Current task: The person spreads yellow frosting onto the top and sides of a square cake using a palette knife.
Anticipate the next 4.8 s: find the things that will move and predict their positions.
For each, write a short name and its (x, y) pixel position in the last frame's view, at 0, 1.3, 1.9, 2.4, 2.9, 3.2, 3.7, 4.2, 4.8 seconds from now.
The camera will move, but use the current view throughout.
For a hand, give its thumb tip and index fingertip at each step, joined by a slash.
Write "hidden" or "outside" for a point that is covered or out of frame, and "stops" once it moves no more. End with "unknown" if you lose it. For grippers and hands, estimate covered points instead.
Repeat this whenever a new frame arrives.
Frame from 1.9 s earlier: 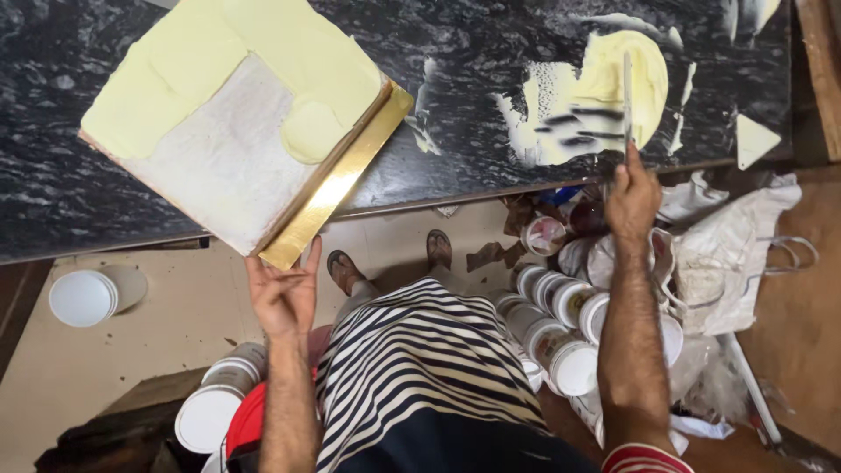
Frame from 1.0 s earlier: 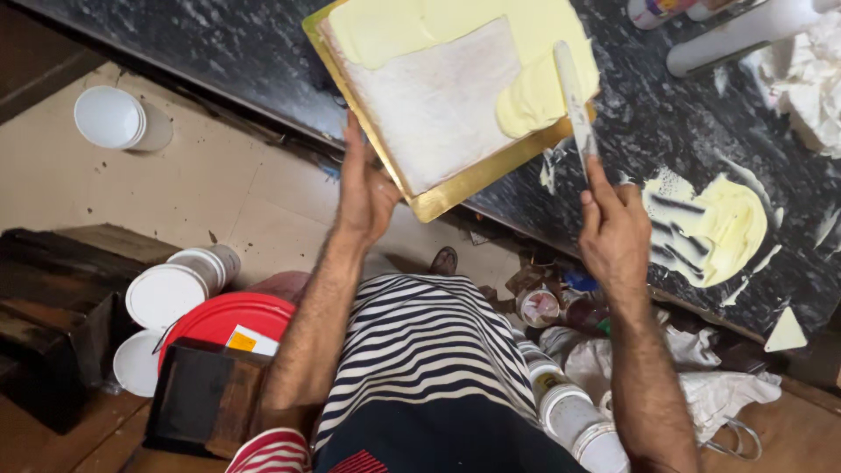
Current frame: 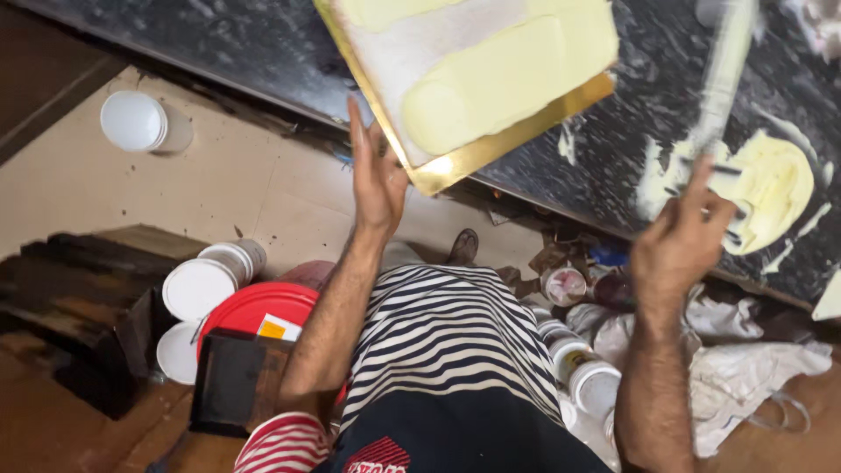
square cake on gold board: (467, 55) (477, 51) (505, 92) (514, 77) (514, 77) (514, 77) (492, 115) (496, 121) (453, 68)
palette knife with blue handle: (712, 125) (689, 211) (623, 126) (696, 139) (682, 245) (678, 233) (661, 206) (571, 122) (589, 164)
left hand: (365, 142)/(357, 106) (401, 175)/(372, 138) (382, 174)/(393, 136) (363, 209)/(372, 201) (337, 276)/(330, 278) (322, 239)/(319, 238) (358, 169)/(379, 144) (379, 171)/(400, 146) (328, 178)/(388, 146)
right hand: (667, 206)/(698, 167) (677, 244)/(689, 223) (633, 187)/(640, 150) (679, 206)/(694, 176) (655, 276)/(672, 258) (653, 271)/(666, 251) (648, 241)/(659, 209) (594, 165)/(590, 129) (588, 223)/(592, 191)

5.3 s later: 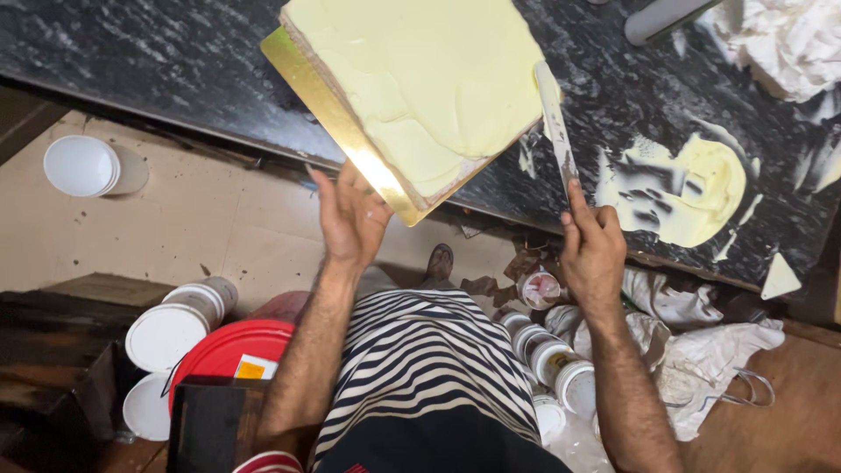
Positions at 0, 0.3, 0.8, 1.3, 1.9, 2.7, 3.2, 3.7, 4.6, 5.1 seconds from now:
square cake on gold board: (410, 85) (431, 85) (398, 79) (435, 85) (402, 74) (417, 82) (428, 84) (434, 84) (402, 71) (373, 60)
palette knife with blue handle: (564, 158) (484, 177) (589, 130) (504, 137) (549, 153) (561, 133) (470, 140) (559, 147) (469, 188) (631, 248)
left hand: (310, 174)/(370, 141) (331, 169)/(383, 137) (315, 204)/(383, 174) (304, 163)/(347, 133) (272, 189)/(341, 150) (292, 194)/(360, 168) (300, 172)/(350, 143) (333, 194)/(396, 175) (304, 168)/(331, 133) (256, 152)/(245, 130)
right hand: (564, 217)/(572, 181) (513, 241)/(507, 202) (578, 198)/(586, 161) (526, 194)/(522, 154) (560, 213)/(565, 177) (567, 192)/(574, 156) (493, 194)/(490, 155) (562, 212)/(566, 177) (510, 239)/(511, 195) (625, 267)/(640, 243)

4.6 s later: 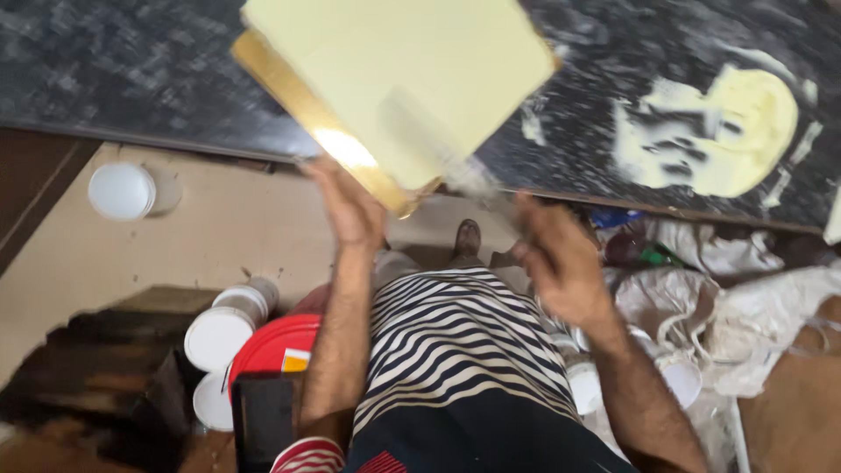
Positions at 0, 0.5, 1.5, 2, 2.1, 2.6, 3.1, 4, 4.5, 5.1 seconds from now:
square cake on gold board: (397, 63) (306, 67) (333, 40) (400, 52) (410, 54) (432, 62) (384, 69) (575, 66) (524, 73) (520, 35)
palette knife with blue handle: (480, 184) (661, 227) (697, 149) (570, 195) (563, 195) (580, 182) (640, 190) outside outside outside
left hand: (303, 172)/(331, 130) (254, 158)/(241, 133) (265, 112)/(250, 88) (319, 117)/(299, 93) (322, 110)/(304, 83) (331, 99)/(321, 72) (303, 102)/(292, 76) (467, 98)/(462, 62) (478, 92)/(467, 38) (476, 78)/(456, 25)
right hand: (526, 236)/(526, 189) (654, 247)/(671, 221) (671, 197)/(686, 165) (573, 207)/(582, 182) (571, 215)/(569, 207) (556, 221)/(573, 192) (636, 248)/(643, 224) outside outside outside

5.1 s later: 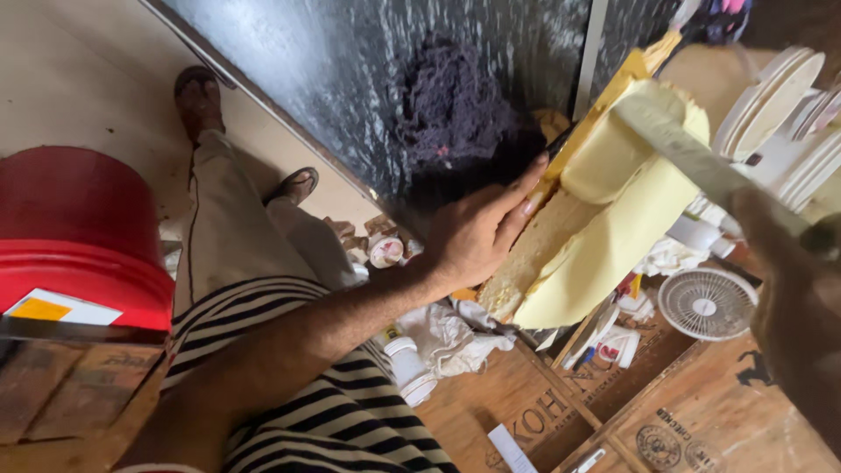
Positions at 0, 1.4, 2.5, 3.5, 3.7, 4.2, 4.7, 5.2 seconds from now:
square cake on gold board: (598, 208) (390, 71) (526, 181) (652, 220) (649, 224) (627, 236) (545, 179) (396, 90)
palette knife with blue handle: (742, 194) (554, 269) (579, 389) (621, 337) (613, 340) (616, 329) (544, 371) (497, 245)
left hand: (529, 205)/(542, 157) (310, 102)/(295, 60) (411, 189)/(414, 157) (493, 200)/(559, 212) (497, 200)/(561, 209) (505, 188)/(559, 195) (401, 150)/(429, 113) (312, 194)/(294, 132)
right hand: (755, 270)/(734, 222) (551, 295)/(559, 280) (585, 402)/(582, 371) (669, 400)/(632, 344) (665, 405)/(631, 346) (645, 377)/(622, 325) (567, 411)/(552, 374) (500, 273)/(505, 261)

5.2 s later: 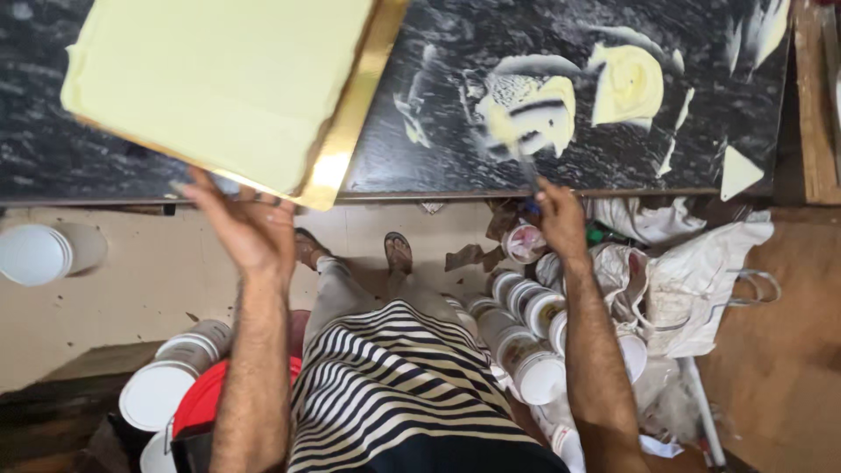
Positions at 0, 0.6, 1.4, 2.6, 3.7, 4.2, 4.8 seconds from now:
square cake on gold board: (234, 68) (261, 71) (452, 188) (371, 113) (295, 93) (306, 80) (476, 138)
palette knife with blue handle: (526, 164) (561, 176) (633, 233) (377, 260) (580, 187) (638, 158) outside
left hand: (181, 194)/(191, 154) (149, 176)/(187, 123) (314, 141)/(415, 84) (267, 98)/(361, 37) (176, 190)/(200, 142) (191, 216)/(233, 151) (316, 170)/(395, 157)
right hand: (544, 194)/(547, 178) (577, 208)/(573, 185) (740, 359)/(705, 265) (435, 335)/(372, 262) (599, 212)/(598, 190) (644, 201)/(645, 174) (785, 359)/(808, 298)

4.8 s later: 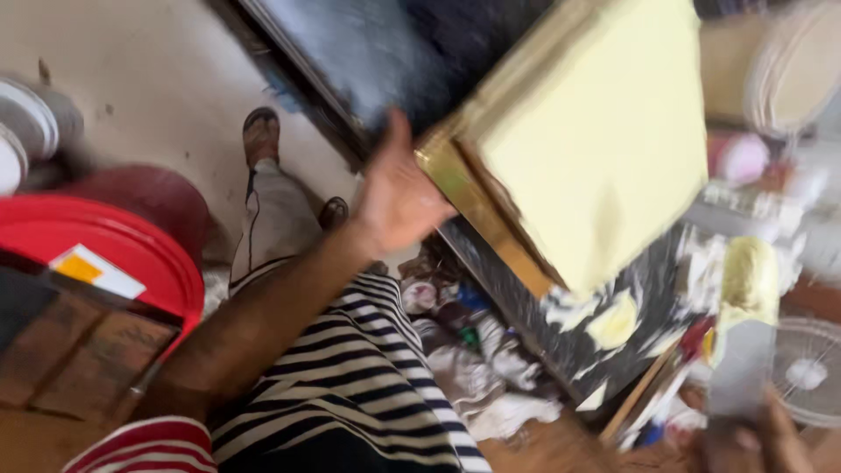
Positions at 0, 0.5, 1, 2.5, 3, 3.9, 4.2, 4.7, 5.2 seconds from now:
square cake on gold board: (578, 145) (559, 139) (538, 119) outside outside (357, 70) (443, 127) (493, 202) (507, 177)
palette knife with blue handle: (738, 381) (655, 174) (580, 229) (525, 240) (527, 217) (500, 255) (564, 340) (627, 201) (567, 232)
left hand: (392, 106)/(484, 131) (412, 142)/(487, 158) (397, 118)/(483, 140) (263, 79)/(210, 55) (262, 41)/outside outside (316, 93)/(309, 54) (437, 187)/(446, 139) (444, 188)/(454, 135)
right hand: (690, 406)/(712, 362) (690, 277)/(649, 212) (639, 290)/(596, 241) (525, 280)/(537, 255) (528, 241)/(534, 226) (503, 286)/(507, 265) (569, 379)/(573, 347) (681, 285)/(645, 220) (657, 274)/(621, 222)

